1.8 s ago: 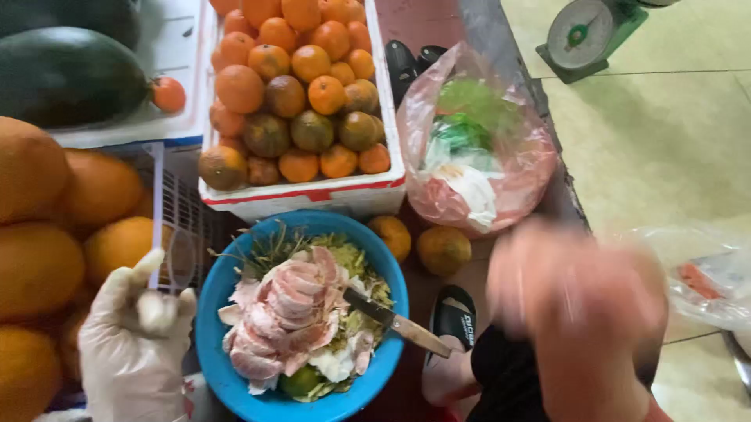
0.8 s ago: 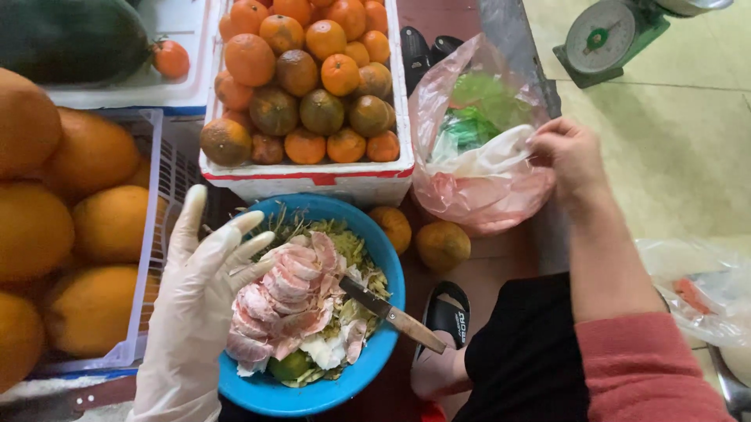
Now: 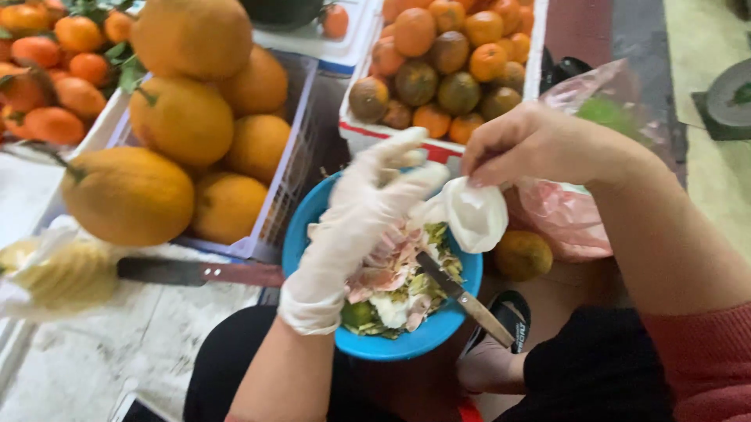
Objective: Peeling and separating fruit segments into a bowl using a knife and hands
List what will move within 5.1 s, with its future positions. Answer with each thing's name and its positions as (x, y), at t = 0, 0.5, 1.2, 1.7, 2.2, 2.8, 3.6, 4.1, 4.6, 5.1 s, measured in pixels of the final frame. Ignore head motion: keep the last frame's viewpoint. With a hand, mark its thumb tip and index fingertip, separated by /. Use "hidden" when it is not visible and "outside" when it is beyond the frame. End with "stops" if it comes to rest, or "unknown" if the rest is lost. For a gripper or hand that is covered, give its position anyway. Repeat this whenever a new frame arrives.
white latex glove: (469, 212) (406, 181) (429, 202) (415, 211) (434, 235) (439, 229) (447, 253) (450, 260) (441, 252) (467, 249)
left hand: (433, 172)/(419, 132) (411, 179)/(409, 177) (416, 190)/(411, 196) (417, 186)/(410, 194) (430, 207)/(426, 184) (473, 260)/(482, 216) (495, 282)/(498, 242) (489, 303)/(489, 259) (482, 309)/(481, 264) (483, 269)/(476, 274)
right hand: (476, 183)/(466, 181) (412, 194)/(421, 141) (430, 204)/(424, 140) (428, 188)/(421, 180) (436, 228)/(440, 231) (463, 248)/(451, 232) (506, 237)/(468, 239) (491, 260)/(472, 255) (483, 271)/(472, 272) (470, 277)/(474, 271)

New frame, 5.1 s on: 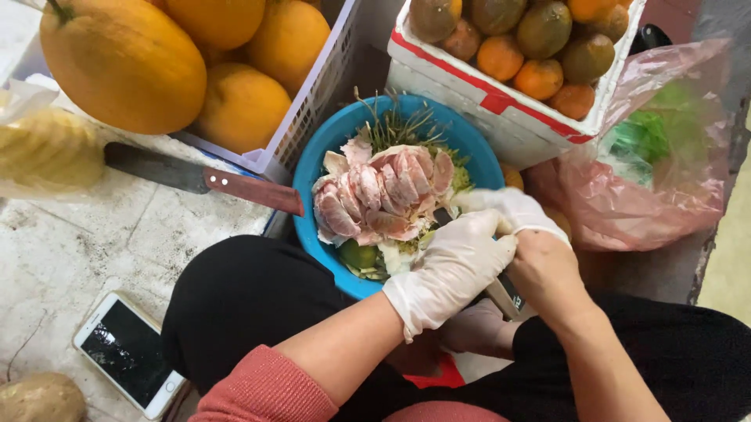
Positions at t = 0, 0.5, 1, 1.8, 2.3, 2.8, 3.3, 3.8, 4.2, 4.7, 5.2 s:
white latex glove: (514, 212) (470, 211) (501, 192) (548, 169) (514, 193) (515, 182) (528, 188) (535, 181) (514, 176) (500, 186) (509, 199)
left hand: (523, 237)/(510, 241) (463, 227)/(434, 189) (520, 266)/(502, 266) (544, 207)/(534, 206) (537, 251)/(532, 252) (530, 241)/(526, 245) (554, 271)/(543, 272) (564, 246)/(546, 218) (535, 241)/(527, 240) (516, 207)/(496, 204) (526, 218)/(491, 190)
right hand: (500, 242)/(504, 236) (491, 248)/(479, 226) (514, 177)/(477, 167) (570, 157)/(533, 139) (554, 144)/(504, 130) (562, 135)/(490, 126) (575, 101)/(480, 104) (496, 130)/(494, 109) (457, 163)/(479, 131) (463, 218)/(467, 188) (530, 157)/(521, 133)

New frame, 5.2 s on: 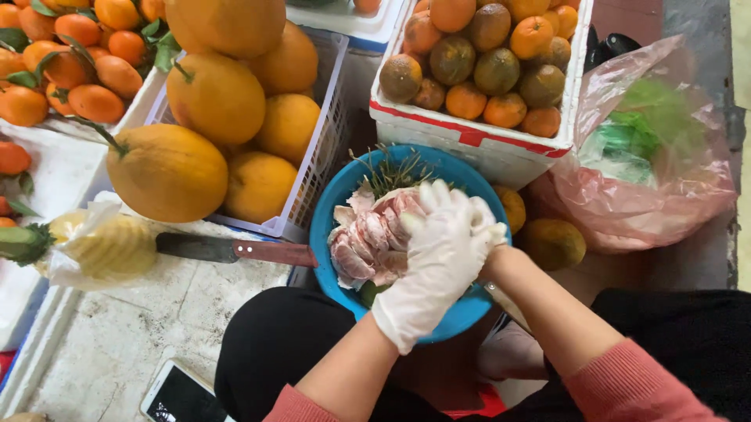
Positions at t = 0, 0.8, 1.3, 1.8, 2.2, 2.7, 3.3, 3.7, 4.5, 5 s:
white latex glove: (483, 223) (476, 188) (486, 182) (486, 192) (485, 194) (489, 193) (488, 209) (491, 213) (470, 209) (508, 178)
left hand: (501, 236)/(467, 217) (513, 216)/(492, 216) (499, 208)/(485, 216) (480, 196)/(476, 208) (490, 204)/(485, 210) (498, 220)/(489, 225) (489, 225)/(480, 225) (493, 216)/(485, 217) (460, 273)/(443, 184) (507, 216)/(488, 186)
right hand: (488, 184)/(483, 164) (444, 133)/(432, 127) (448, 128)/(436, 130) (442, 140)/(426, 146) (433, 157)/(429, 153) (430, 180)/(452, 127) (453, 222)/(439, 195) (477, 195)/(457, 176) (443, 217)/(419, 189) (558, 131)/(495, 93)

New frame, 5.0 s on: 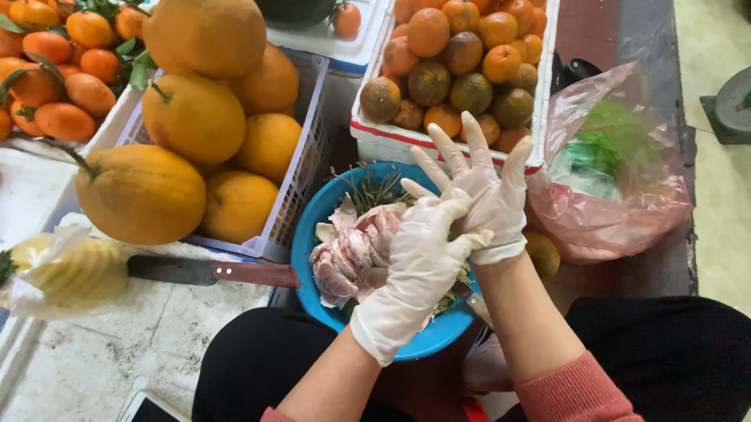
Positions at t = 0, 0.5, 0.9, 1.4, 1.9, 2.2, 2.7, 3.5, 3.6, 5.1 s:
white latex glove: (487, 197) (483, 205) (491, 192) (487, 194) (487, 199) (466, 199) (452, 208) (450, 246) (450, 251) (438, 246)
left hand: (487, 232)/(469, 204) (496, 264)/(497, 259) (501, 254)/(485, 232) (463, 240)/(454, 226) (480, 279)/(465, 280) (481, 274)/(467, 273) (495, 276)/(478, 273) (470, 252)/(459, 262) (473, 258)/(461, 260) (464, 260)/(435, 258)
right hand: (531, 154)/(472, 117) (534, 158)/(471, 118) (538, 144)/(492, 115) (506, 142)/(474, 134) (505, 132)/(475, 122) (444, 137)/(431, 133) (396, 186)/(403, 163) (456, 249)/(437, 237) (434, 257)/(419, 246) (384, 287)/(385, 265)

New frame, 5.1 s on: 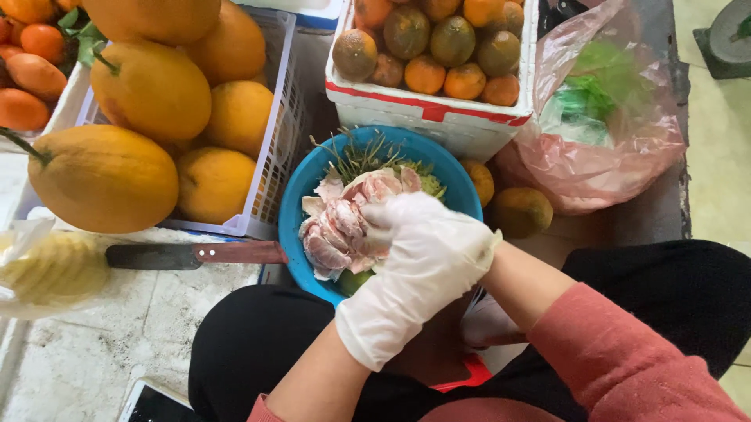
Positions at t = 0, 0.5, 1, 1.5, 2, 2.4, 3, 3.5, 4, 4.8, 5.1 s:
white latex glove: (428, 211) (437, 190) (467, 166) (478, 176) (469, 174) (455, 173) (451, 173) (466, 183) (475, 207) (473, 266) (455, 280)
left hand: (456, 223)/(425, 224) (488, 236)/(463, 231) (459, 237)/(446, 232) (489, 281)/(478, 286) (484, 229)/(451, 237) (469, 229)/(446, 242) (504, 254)/(471, 269) (483, 222)/(453, 223) (458, 206)/(458, 189) (387, 146)/(405, 126) (366, 150)/(421, 122)
right hand: (377, 259)/(376, 237) (373, 174)/(367, 166) (453, 93)/(419, 85) (515, 85)/(452, 67) (498, 97)/(427, 62) (476, 99)/(414, 71) (465, 94)/(397, 71) (395, 189)/(390, 149) (401, 216)/(402, 183) (387, 262)/(407, 264) (362, 279)/(397, 285)

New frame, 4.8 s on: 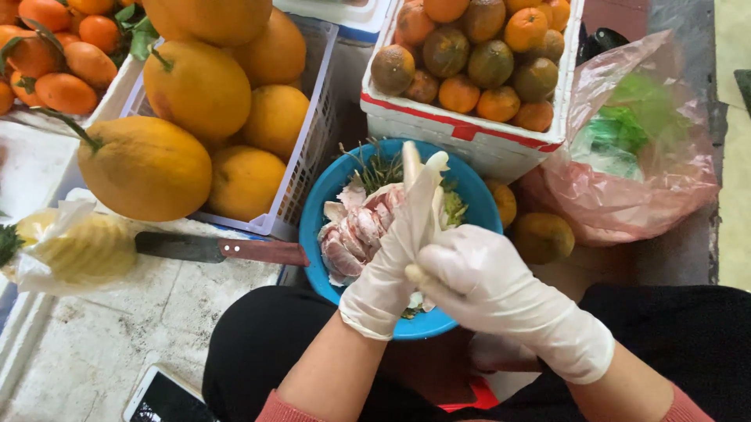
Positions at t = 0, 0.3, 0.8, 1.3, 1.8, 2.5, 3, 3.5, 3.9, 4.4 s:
white latex glove: (499, 287) (482, 299) (494, 286) (516, 253) (526, 271) (473, 294) (466, 320) (509, 308) (456, 310) (517, 282)
left hand: (426, 161)/(440, 143) (407, 164)/(459, 141) (438, 167)/(413, 135) (453, 162)/(418, 137) (460, 171)/(359, 110) (446, 200)/(432, 132) (472, 230)/(466, 149) (342, 127)/(383, 92) (352, 138)/(404, 96) (301, 131)/(348, 100)
right hand: (413, 274)/(432, 278) (389, 288)/(423, 298) (403, 253)/(404, 206) (445, 206)/(437, 203) (440, 226)/(444, 206) (397, 263)/(392, 244) (398, 298)/(391, 306) (423, 277)/(428, 242) (367, 297)/(395, 299) (438, 277)/(426, 212)

